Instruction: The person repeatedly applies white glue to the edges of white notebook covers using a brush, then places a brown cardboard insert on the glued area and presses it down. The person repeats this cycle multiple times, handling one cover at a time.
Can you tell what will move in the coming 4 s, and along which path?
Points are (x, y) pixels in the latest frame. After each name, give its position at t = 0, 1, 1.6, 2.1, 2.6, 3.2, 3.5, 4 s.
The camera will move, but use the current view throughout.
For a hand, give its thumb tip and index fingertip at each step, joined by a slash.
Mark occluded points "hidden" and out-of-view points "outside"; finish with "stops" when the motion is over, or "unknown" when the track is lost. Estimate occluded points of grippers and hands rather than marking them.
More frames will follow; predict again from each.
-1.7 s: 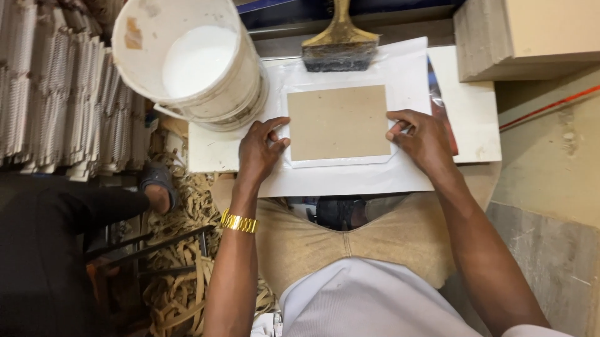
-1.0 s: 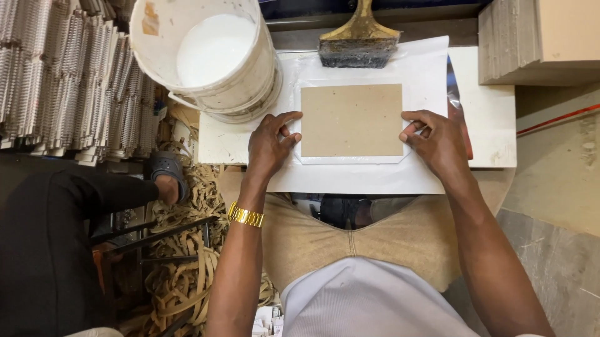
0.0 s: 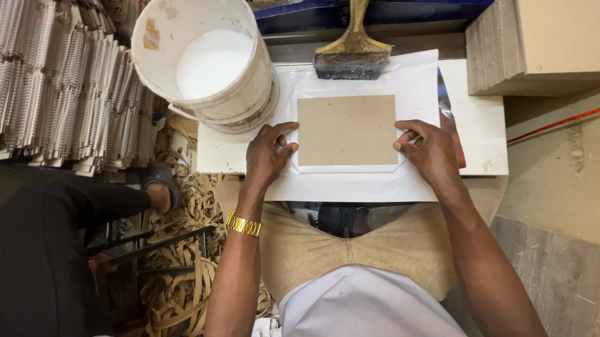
brown cardboard insert: (347, 130) (347, 130) (347, 131) (347, 131) (347, 131) (347, 131) (346, 130) (354, 39)
white notebook cover with dark blue front: (347, 168) (347, 168) (347, 168) (347, 168) (347, 168) (330, 168) (328, 168) (390, 86)
left hand: (295, 147)/(296, 127) (294, 147)/(296, 127) (313, 148)/(319, 132) (333, 151)/(337, 111) (328, 139)/(337, 119) (333, 202)/(341, 196) (336, 198)/(346, 185) (343, 180)/(340, 172)
right hand: (398, 146)/(397, 126) (400, 145)/(398, 125) (367, 151)/(369, 129) (355, 159)/(351, 119) (346, 175)/(343, 153) (347, 171)/(346, 163) (345, 170)/(346, 163) (426, 76)/(425, 71)

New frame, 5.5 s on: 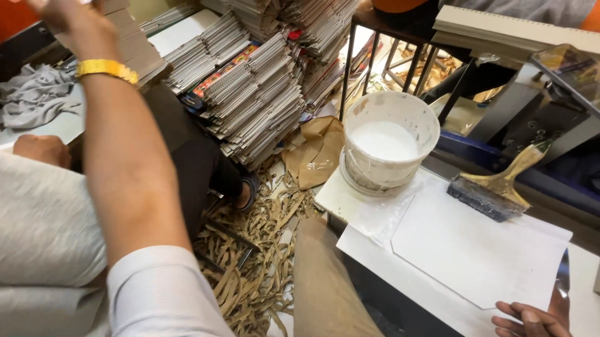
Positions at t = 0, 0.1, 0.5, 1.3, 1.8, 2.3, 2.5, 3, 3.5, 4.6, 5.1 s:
wide wooden-handled glue brush: (497, 185) (497, 185) (497, 185) (523, 137) (398, 115) (397, 98) (401, 134) (484, 213) (458, 209) (523, 262) (444, 266)
left hand: (86, 21)/(61, 13) (23, 6)/(13, 10) (148, 106)/(152, 106) (397, 209)/(394, 214) (399, 208)/(395, 212) (399, 209)/(395, 214) (399, 208)/(394, 216) (391, 202)/(396, 210) (402, 225)/(396, 208) (403, 224)/(399, 213) (399, 206)/(396, 207)
right hand: (524, 313)/(512, 310) (521, 312)/(510, 308) (511, 285)/(501, 283) (504, 140)/(518, 129) (395, 116)/(398, 110) (398, 106)/(396, 100) (413, 140)/(406, 132) (477, 214)/(490, 201) (450, 206)/(461, 192) (513, 269)/(525, 266) (440, 268)/(437, 261)

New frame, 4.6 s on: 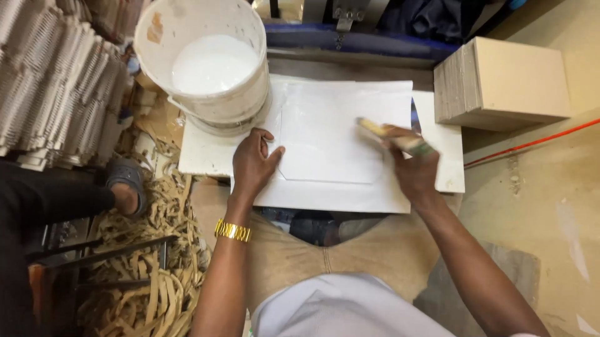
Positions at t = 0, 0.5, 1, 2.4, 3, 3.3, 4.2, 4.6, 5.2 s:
wide wooden-handled glue brush: (386, 134) (331, 173) (298, 189) (318, 79) (367, 121) (426, 138) (390, 200) (356, 202) (322, 177)
left hand: (281, 153)/(272, 143) (266, 138)/(266, 139) (236, 135)/(257, 141) (250, 135)/(261, 151) (254, 135)/(264, 151) (257, 134)/(265, 151) (257, 136)/(264, 152) (256, 137)/(263, 152) (249, 137)/(262, 151)
right hand: (381, 146)/(388, 137) (328, 178)/(322, 173) (292, 191)/(293, 184) (306, 85)/(318, 71) (368, 121)/(380, 113) (415, 135)/(432, 129) (388, 211)/(373, 201) (350, 208)/(342, 202) (315, 188)/(310, 184)

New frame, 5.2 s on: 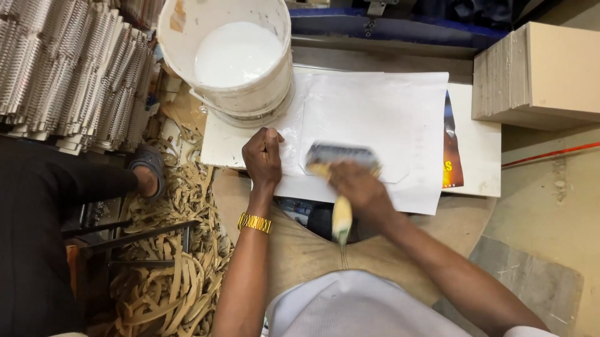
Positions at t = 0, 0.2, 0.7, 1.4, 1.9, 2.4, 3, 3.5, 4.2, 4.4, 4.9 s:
wide wooden-handled glue brush: (343, 174) (323, 199) (433, 154) (458, 146) (440, 117) (463, 114) (423, 122) (384, 156) (452, 102) (423, 111) (378, 121)
left hand: (269, 129)/(282, 144) (251, 131)/(273, 142) (252, 130)/(272, 142) (264, 128)/(281, 143) stops
right hand: (335, 185)/(330, 180) (314, 200)/(314, 196) (421, 148)/(442, 141) (442, 142)/(454, 135) (433, 115)/(443, 109) (456, 112)/(466, 105) (429, 112)/(440, 105) (387, 164)/(385, 153) (438, 101)/(458, 98) (419, 107)/(437, 104) (376, 114)/(388, 102)

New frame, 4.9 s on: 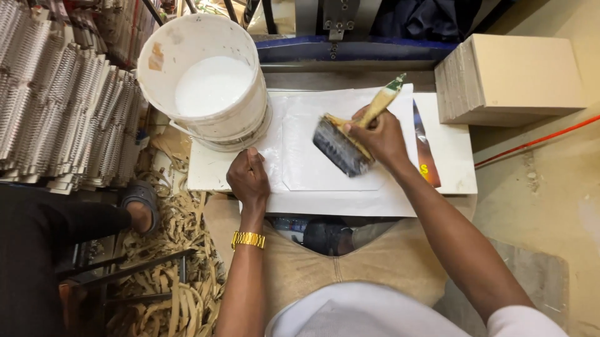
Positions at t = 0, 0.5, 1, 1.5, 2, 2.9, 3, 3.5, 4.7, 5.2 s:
wide wooden-handled glue brush: (352, 133) (325, 115) (316, 89) (423, 126) (403, 152) (315, 179) (302, 194) (364, 77) (353, 72) (353, 72)
brown cardboard insert: (529, 71) (529, 71) (529, 71) (529, 71) (529, 71) (529, 71) (529, 71) (529, 71) (530, 72) (440, 191)
left hand: (247, 149)/(262, 164) (248, 148)/(259, 165) (248, 148)/(257, 167) (251, 147)/(260, 164) (250, 149)/(262, 165) (237, 149)/(256, 163) (232, 150)/(255, 163) (241, 148)/(257, 163) (245, 148)/(259, 160) (284, 182)/(313, 185)
right hand: (350, 127)/(360, 115) (322, 111)/(329, 100) (310, 89)/(323, 79) (421, 118)/(437, 117) (396, 161)/(410, 156) (312, 182)/(307, 181) (298, 201)/(294, 198) (360, 79)/(366, 67) (494, 81)/(512, 97) (535, 147)/(500, 161)

